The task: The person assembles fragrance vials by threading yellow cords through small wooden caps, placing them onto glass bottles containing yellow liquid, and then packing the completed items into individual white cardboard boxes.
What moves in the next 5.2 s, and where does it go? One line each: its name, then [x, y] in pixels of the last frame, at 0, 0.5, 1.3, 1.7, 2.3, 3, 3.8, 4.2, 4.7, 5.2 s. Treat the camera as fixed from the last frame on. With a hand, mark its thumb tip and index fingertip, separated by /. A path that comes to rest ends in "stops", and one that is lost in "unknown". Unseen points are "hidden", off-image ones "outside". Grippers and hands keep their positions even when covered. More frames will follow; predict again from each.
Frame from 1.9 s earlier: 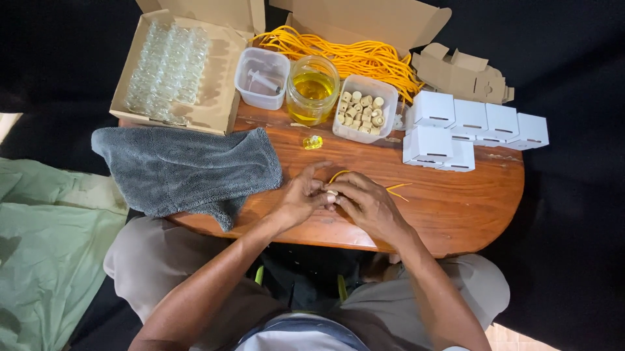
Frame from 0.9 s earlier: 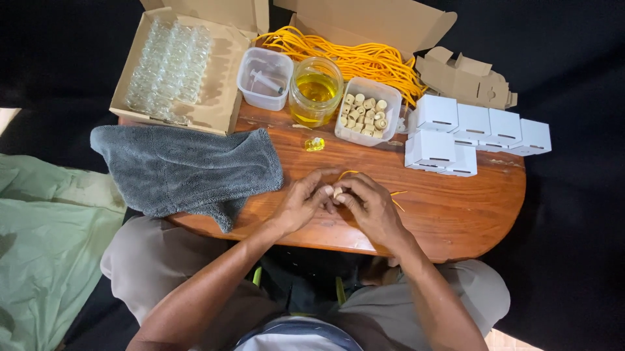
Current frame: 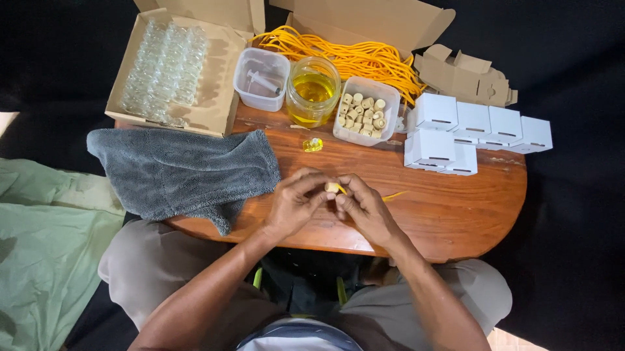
small wooden cap: [332, 187] [286, 166] [292, 175] stops
yellow cord: [344, 191] [333, 170] [332, 186] [334, 188] [334, 186] [337, 185] [323, 207] [324, 209] [323, 208] [333, 203]
left hand: [335, 192]/[334, 181] [289, 168]/[284, 160] [330, 193]/[333, 207] [334, 196]/[334, 211] [333, 192]/[335, 206] [338, 194]/[333, 208] [365, 119]/[372, 120] [375, 114]/[379, 112] [378, 111]/[382, 109] [330, 179]/[332, 173]
right hand: [336, 196]/[329, 191] [378, 180]/[377, 186] [369, 175]/[361, 168] [352, 179]/[348, 169] [350, 179]/[352, 174] [339, 184]/[340, 175] [338, 179]/[335, 173] [341, 173]/[339, 167] [341, 174]/[338, 171] [350, 173]/[345, 173]

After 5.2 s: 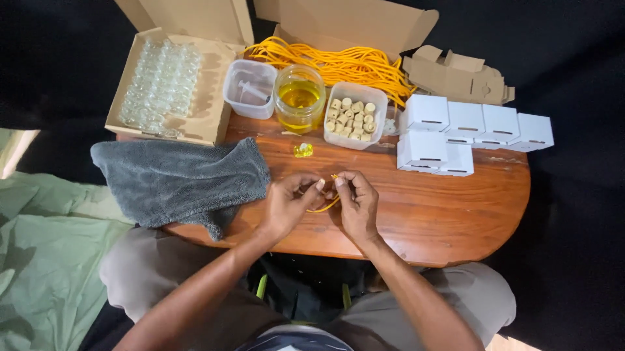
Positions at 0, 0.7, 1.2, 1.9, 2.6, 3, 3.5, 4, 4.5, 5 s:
small wooden cap: [285, 181] [285, 181] [285, 181] [285, 181] [285, 181] [285, 181] [310, 188] [336, 196] [334, 210] [336, 206]
yellow cord: [324, 208] [321, 214] [321, 215] [319, 214] [312, 224] [304, 237] [279, 195] [293, 189] [320, 206] [317, 205]
tiny wooden bead: [322, 181] [319, 182] [320, 182] [320, 184] [312, 206] [309, 216] [323, 202] [326, 205] [328, 208] [323, 208]
left hand: [319, 184]/[322, 178] [318, 183]/[321, 179] [320, 185]/[321, 179] [320, 186]/[322, 181] [305, 208]/[307, 209] [297, 218]/[296, 222] [221, 162]/[225, 165] [259, 159]/[265, 158] [322, 217]/[331, 198] [315, 208]/[324, 202]
right hand: [341, 178]/[336, 178] [330, 185]/[327, 186] [330, 186]/[326, 187] [323, 187]/[319, 185] [308, 209]/[308, 201] [306, 219]/[306, 218] [320, 202]/[323, 202] [335, 199]/[331, 185] [333, 209]/[330, 199] [330, 220]/[329, 192]

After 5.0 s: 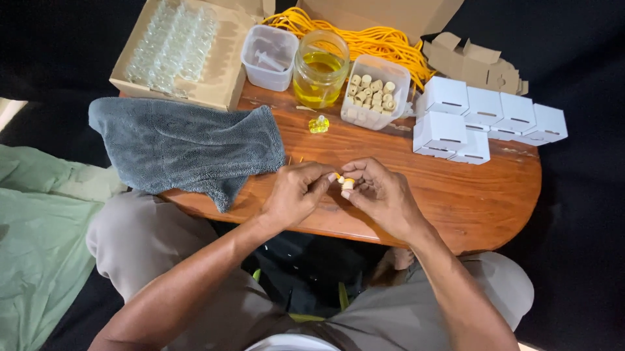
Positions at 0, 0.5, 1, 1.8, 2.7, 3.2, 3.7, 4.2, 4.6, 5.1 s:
small wooden cap: [349, 184] [345, 187] [346, 183] [337, 188] [358, 192] [372, 168] [376, 169] [368, 175] [357, 182] [358, 181]
yellow cord: [334, 175] [294, 164] [318, 178] [333, 183] [327, 186] [344, 159] [350, 163] [349, 160] [365, 153] [366, 201]
tiny wooden bead: [341, 179] [339, 181] [337, 180] [332, 180] [355, 185] hidden hidden hidden hidden hidden
glass vial of yellow liquid: [318, 125] [318, 125] [318, 125] [318, 125] [316, 124] [344, 181] stops
left hand: [334, 177]/[343, 172] [332, 182]/[340, 176] [330, 179]/[336, 175] [330, 178]/[335, 179] [317, 131]/[313, 118] [347, 193]/[347, 175] stops
right hand: [347, 193]/[347, 164] [338, 196]/[335, 168] [343, 190]/[352, 165] [337, 189]/[338, 185] [360, 183]/[347, 172] [374, 156]/[364, 153] [367, 175]/[365, 158] [362, 179]/[357, 167] [355, 185]/[350, 178] [357, 189]/[356, 178]

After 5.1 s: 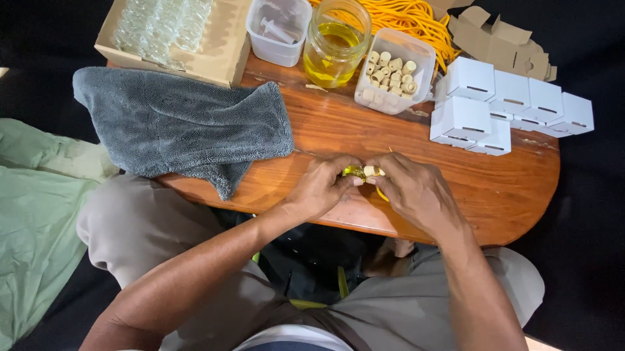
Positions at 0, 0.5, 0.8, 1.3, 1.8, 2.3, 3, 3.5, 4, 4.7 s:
small wooden cap: [371, 171] [370, 172] [370, 172] [368, 172] [367, 172] [368, 174] [366, 168] [366, 172] [356, 145] [317, 104]
yellow cord: [382, 194] [371, 204] [362, 193] [363, 189] [365, 196] [366, 199] [362, 192] [358, 199] [390, 163] [326, 175]
tiny wooden bead: hidden hidden hidden hidden hidden hidden hidden hidden [366, 149] [323, 113]
glass vial of yellow liquid: [353, 173] [353, 173] [353, 172] [352, 173] [350, 173] [352, 173] [351, 168] [349, 174] [342, 150] [310, 115]
left hand: [358, 180]/[362, 166] [360, 179]/[364, 165] [359, 178]/[363, 165] [358, 179]/[362, 165] [357, 178]/[361, 166] [360, 180]/[365, 169] [359, 175]/[362, 160] [357, 179]/[362, 162] [353, 159]/[353, 149] [319, 119]/[321, 105]
right hand: [373, 180]/[372, 169] [370, 178]/[375, 174] [367, 181]/[370, 175] [370, 175]/[378, 181] [367, 180]/[379, 182] [362, 178]/[384, 181] [360, 172]/[379, 179] [358, 174]/[376, 189] [382, 162]/[382, 172] [324, 254]/[342, 261]

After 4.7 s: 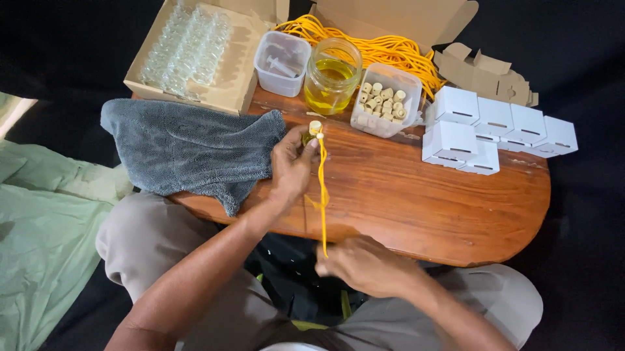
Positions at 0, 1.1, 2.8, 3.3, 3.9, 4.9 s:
small wooden cap: [315, 128] [337, 123] [337, 114] stops
yellow cord: [323, 190] [341, 170] [344, 141] stops
tiny wooden bead: [320, 136] [342, 131] [342, 122] stops
glass vial of yellow liquid: [310, 137] [329, 130] [331, 123] stops
foldable cardboard box blank: [484, 76] [484, 76] [498, 70] [423, 135] [360, 176] [356, 186]
left hand: [317, 140]/[319, 128] [334, 135]/[334, 120] [268, 258]/[267, 263] [335, 184]/[341, 170] [338, 153]/[337, 134] [336, 171]/[338, 152]
right hand: [322, 266]/[339, 273] [332, 205]/[339, 204] [515, 51]/[516, 50] [419, 162]/[422, 159] [378, 158]/[384, 141] [381, 168]/[377, 152]

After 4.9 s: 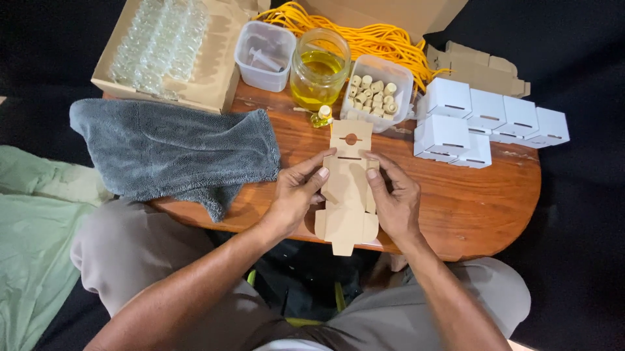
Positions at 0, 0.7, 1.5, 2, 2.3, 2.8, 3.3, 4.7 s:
foldable cardboard box blank: [348, 187] [338, 195] [336, 211] [332, 207] [337, 210] [343, 213] [347, 211] [358, 210]
left hand: [327, 171]/[329, 151] [332, 175]/[331, 156] [337, 176]/[340, 157] [324, 170]/[327, 162] [327, 179]/[326, 170] [334, 183]/[335, 174] [339, 182]/[344, 177] [341, 186]/[349, 175]
right hand: [373, 169]/[369, 152] [373, 172]/[375, 143] [365, 179]/[366, 170] [364, 186]/[363, 161] [362, 189]/[366, 159] [337, 210]/[357, 156] [327, 226]/[360, 160] [344, 212]/[349, 172]

